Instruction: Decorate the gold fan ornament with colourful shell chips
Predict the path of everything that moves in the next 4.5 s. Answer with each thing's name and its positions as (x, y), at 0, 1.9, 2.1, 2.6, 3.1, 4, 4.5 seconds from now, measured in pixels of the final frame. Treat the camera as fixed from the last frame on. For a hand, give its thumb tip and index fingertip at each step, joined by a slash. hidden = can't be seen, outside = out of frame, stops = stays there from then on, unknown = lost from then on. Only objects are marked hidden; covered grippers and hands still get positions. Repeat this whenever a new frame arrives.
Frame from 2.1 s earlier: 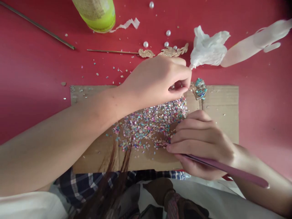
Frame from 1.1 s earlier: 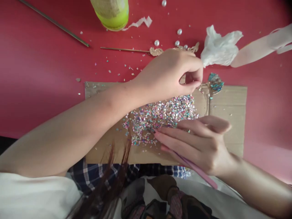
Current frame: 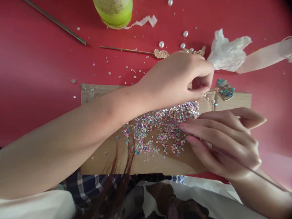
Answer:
gold fan ornament hairpin with shell chips: (224, 89) (220, 91) (221, 93) (221, 92) (218, 93) (218, 94) (225, 87)
pink tweezers: (230, 157) (197, 162) (200, 163) (204, 165) (206, 166) (243, 165) (244, 162)
right hand: (186, 132)/(181, 128) (179, 140)/(166, 133) (184, 143)/(169, 134) (187, 145)/(171, 136) (190, 147)/(173, 137) (206, 143)/(193, 137) (195, 139)/(190, 131)

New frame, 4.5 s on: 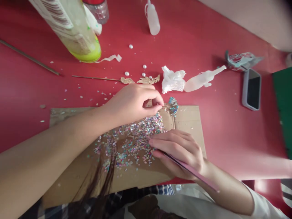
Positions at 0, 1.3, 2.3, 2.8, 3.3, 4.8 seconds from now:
gold fan ornament hairpin with shell chips: (173, 106) (171, 76) (161, 63) (163, 65) (163, 67) (165, 68)
pink tweezers: (183, 165) (156, 123) (139, 138) (146, 146) (156, 139) (154, 155)
left hand: (159, 105)/(160, 108) (154, 82)/(158, 86) (146, 75)/(149, 82) (148, 75)/(151, 83) (149, 77)/(152, 84) (153, 74)/(153, 84)
right hand: (153, 151)/(149, 145) (138, 118)/(133, 114) (129, 132)/(119, 127) (132, 136)/(125, 132) (133, 136)/(129, 136) (131, 151)/(125, 149)

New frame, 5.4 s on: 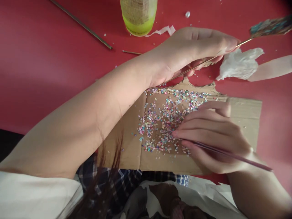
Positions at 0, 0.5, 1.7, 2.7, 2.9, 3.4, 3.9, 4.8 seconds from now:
gold fan ornament hairpin with shell chips: (271, 27) (262, 31) (272, 27) stops
pink tweezers: (219, 151) (204, 172) (220, 148) (218, 145) (238, 136) (232, 141) (230, 136) (226, 128)
left hand: (233, 38)/(230, 57) (234, 36)/(238, 54) (234, 39)/(223, 55) (234, 40)/(224, 57) (230, 40)/(222, 60) (233, 41)/(223, 58) (227, 40)/(221, 60) (231, 39)/(225, 57)
right hand: (180, 142)/(173, 139) (173, 160)/(164, 153) (186, 138)/(181, 141) (184, 135)/(177, 134) (192, 123)/(188, 122) (191, 131)/(186, 129) (191, 129)/(186, 130) (191, 121)/(186, 119)

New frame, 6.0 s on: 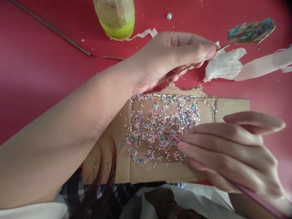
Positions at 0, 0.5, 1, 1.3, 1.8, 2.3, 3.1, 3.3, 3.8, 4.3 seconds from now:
gold fan ornament hairpin with shell chips: (251, 32) (251, 32) (251, 31) (250, 32) (251, 32) (250, 33) (248, 35) (249, 36) (247, 38) (249, 36)
pink tweezers: (230, 181) (232, 170) (219, 146) (214, 142) (214, 147) (211, 148) (207, 144) (207, 145) (204, 152) (208, 143)
left hand: (212, 47)/(206, 61) (212, 46)/(209, 60) (211, 46)/(211, 60) (212, 45)/(210, 60) (212, 46)/(207, 64) (215, 45)/(211, 63) (216, 51)/(210, 62) (214, 51)/(211, 62) (210, 55)/(213, 62) (214, 53)/(210, 63)
right hand: (196, 155)/(180, 153) (190, 148)/(179, 146) (176, 134)/(170, 135) (175, 132)/(169, 134) (176, 133)/(168, 134) (175, 135)/(168, 134) (177, 134)/(169, 134) (177, 135)/(169, 134) (174, 139)/(168, 137) (176, 135)/(168, 135)

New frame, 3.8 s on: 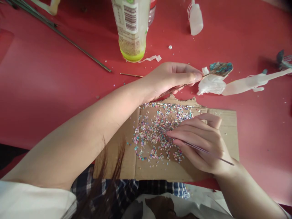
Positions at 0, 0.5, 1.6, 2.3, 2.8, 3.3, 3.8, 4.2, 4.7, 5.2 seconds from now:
gold fan ornament hairpin with shell chips: (221, 69) (221, 69) (219, 97) (224, 101) (221, 102) (221, 96) (222, 92) stops
pink tweezers: (198, 148) (200, 141) (230, 135) (229, 139) (229, 142) (215, 148) (206, 137) (207, 134) (206, 135) (204, 135)
left hand: (199, 78)/(201, 82) (202, 76)/(199, 83) (202, 102)/(201, 103) (205, 103)/(204, 103) (203, 104)/(203, 105) (203, 99)/(203, 100) (206, 95)/(202, 96) (206, 94)/(202, 95) (208, 94)/(202, 95) (205, 94)/(202, 96)
right hand: (174, 139)/(169, 137) (176, 135)/(170, 135) (197, 118)/(185, 119) unknown

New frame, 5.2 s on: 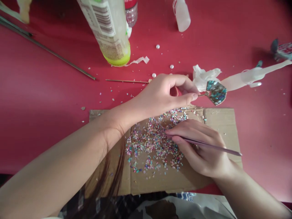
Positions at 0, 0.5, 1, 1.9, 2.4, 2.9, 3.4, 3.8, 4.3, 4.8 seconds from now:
pink tweezers: (201, 144) (198, 141) (203, 141) (196, 141) (196, 144) (200, 147) (195, 146) (194, 146) (197, 146) (197, 145)

